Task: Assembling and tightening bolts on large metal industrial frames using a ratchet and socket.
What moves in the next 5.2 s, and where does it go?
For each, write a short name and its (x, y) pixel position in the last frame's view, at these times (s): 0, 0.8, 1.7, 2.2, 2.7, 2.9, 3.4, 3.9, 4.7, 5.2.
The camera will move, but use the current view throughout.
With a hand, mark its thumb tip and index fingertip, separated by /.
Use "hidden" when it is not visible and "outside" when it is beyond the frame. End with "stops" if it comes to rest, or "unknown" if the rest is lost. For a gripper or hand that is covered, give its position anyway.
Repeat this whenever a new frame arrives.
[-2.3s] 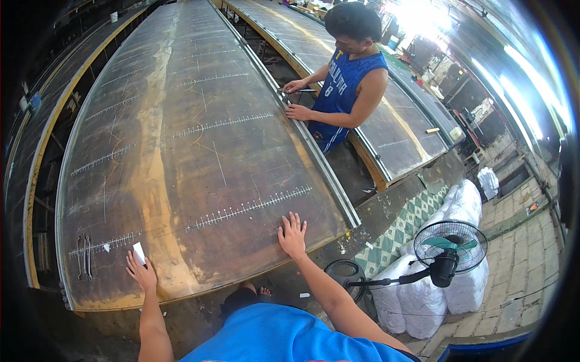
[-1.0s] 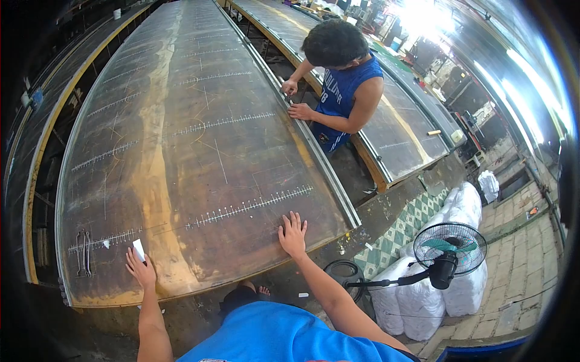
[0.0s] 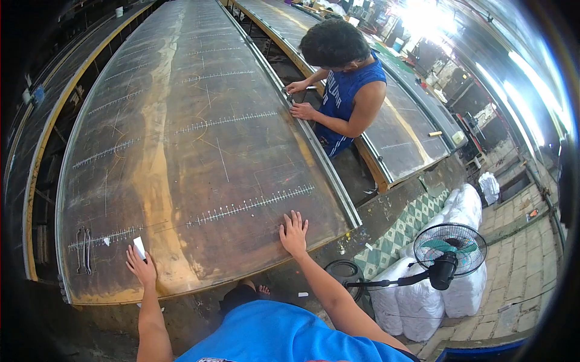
chrome ratchet wrench with socket: (300, 89) (300, 89) (300, 89) (300, 89) (300, 89) (300, 89) (300, 89) (300, 89) (296, 85) (324, 100)
right hand: (282, 227)/(287, 215) (282, 227)/(287, 215) (282, 227)/(287, 215) (282, 227)/(287, 215) (282, 227)/(287, 215) (282, 226)/(287, 215) (293, 201)/(295, 191) (298, 110)/(300, 105) (289, 106)/(296, 103) (315, 133)/(317, 133)

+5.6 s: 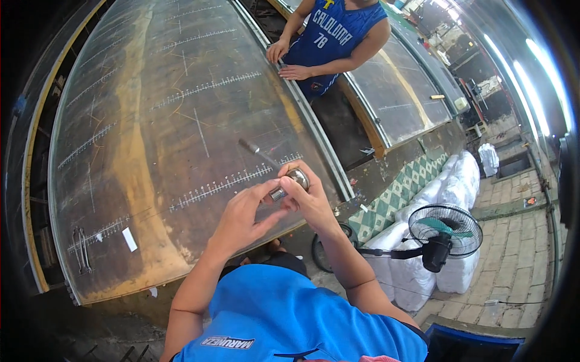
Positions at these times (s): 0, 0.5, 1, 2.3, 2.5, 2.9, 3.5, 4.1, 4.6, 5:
chrome ratchet wrench with socket: (279, 170) (230, 239) (206, 241) (181, 263) (186, 262) (186, 255) (186, 259) (185, 259) (184, 250) (205, 234)
left hand: (278, 208)/(274, 176) (232, 235)/(222, 215) (201, 242)/(221, 239) (169, 239)/(183, 242) (171, 235)/(187, 239) (166, 229)/(187, 238) (168, 214)/(191, 232) (168, 220)/(189, 238) (165, 223)/(186, 228) (172, 226)/(184, 225)
right hand: (283, 179)/(281, 175) (240, 235)/(227, 221) (206, 246)/(220, 225) (201, 265)/(212, 243) (205, 255)/(207, 244) (201, 248)/(205, 243) (197, 247)/(210, 242) (197, 244)/(206, 243) (203, 251)/(198, 231) (224, 235)/(216, 249)

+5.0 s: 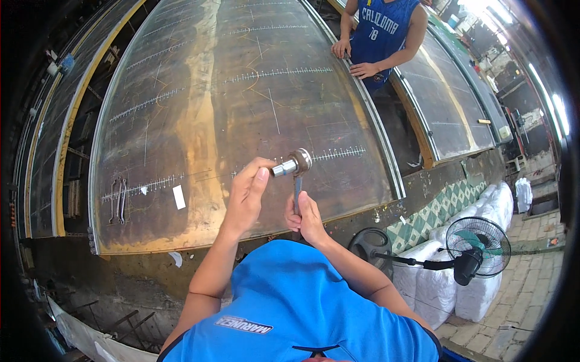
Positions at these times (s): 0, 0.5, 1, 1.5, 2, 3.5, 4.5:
chrome ratchet wrench with socket: (298, 178) (295, 176) (296, 176) (294, 182) (292, 191) (262, 302) (102, 293)
left hand: (265, 166)/(271, 172) (268, 169)/(261, 181) (272, 173)/(270, 176) (263, 175)/(263, 188) (261, 180)/(270, 189) (240, 303)/(238, 301) (93, 292)/(93, 290)
right hand: (302, 193)/(287, 208) (303, 192)/(297, 211) (306, 193)/(301, 208) (305, 197)/(302, 215) (303, 206)/(306, 217) (270, 309)/(266, 317) (111, 297)/(122, 310)

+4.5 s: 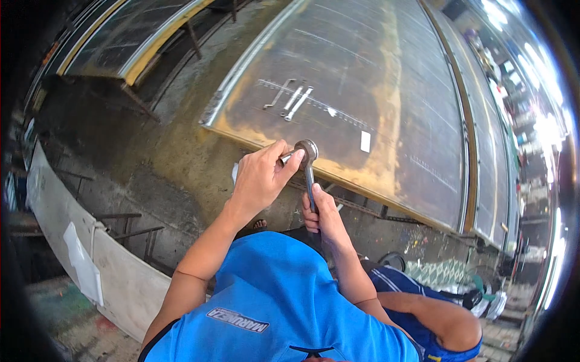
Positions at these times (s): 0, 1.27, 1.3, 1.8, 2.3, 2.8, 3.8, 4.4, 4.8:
chrome ratchet wrench with socket: (309, 171) (175, 71) (174, 69) (150, 57) (170, 60) (184, 84) (180, 69) (169, 47) (158, 54)
left hand: (300, 161)/(288, 158) (159, 60)/(165, 73) (158, 59)/(164, 71) (142, 50)/(148, 51) (167, 43)/(174, 50) (189, 61)/(190, 76) (183, 55)/(197, 50) (168, 38)/(174, 27) (154, 51)/(156, 43)
right hand: (319, 183)/(309, 208) (180, 79)/(186, 90) (178, 78)/(184, 87) (149, 63)/(154, 71) (164, 72)/(166, 82) (174, 95)/(173, 107) (172, 79)/(165, 84) (166, 65)/(156, 64) (167, 66)/(178, 53)

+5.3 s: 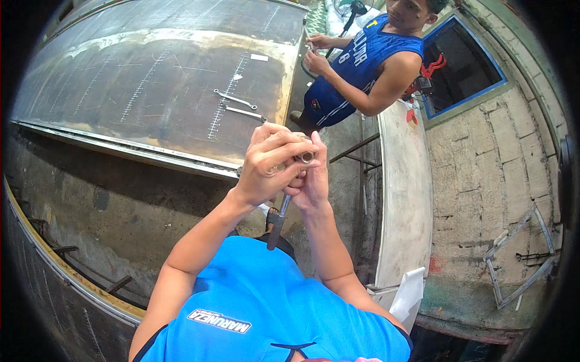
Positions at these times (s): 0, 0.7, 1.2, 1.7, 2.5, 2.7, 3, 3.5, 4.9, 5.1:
chrome ratchet wrench with socket: (290, 188) (286, 141) (293, 147) (288, 153) (292, 151) (291, 148) (294, 139) (300, 138) hidden hidden
left hand: (308, 165)/(311, 148) (274, 150)/(272, 133) (288, 150)/(285, 146) (288, 155)/(287, 152) (289, 150)/(286, 150) (290, 151)/(288, 151) (291, 143)/(289, 145) (298, 142)/(295, 142) (353, 151)/(351, 148) (372, 158)/(369, 158)
right hand: (320, 132)/(297, 145) (279, 133)/(284, 133) (288, 140)/(292, 138) (286, 138)/(290, 139) (292, 129)/(297, 140) (294, 128)/(299, 139) (295, 123)/(299, 136) (304, 122)/(305, 134) (363, 138)/(358, 149) (385, 145)/(380, 156)

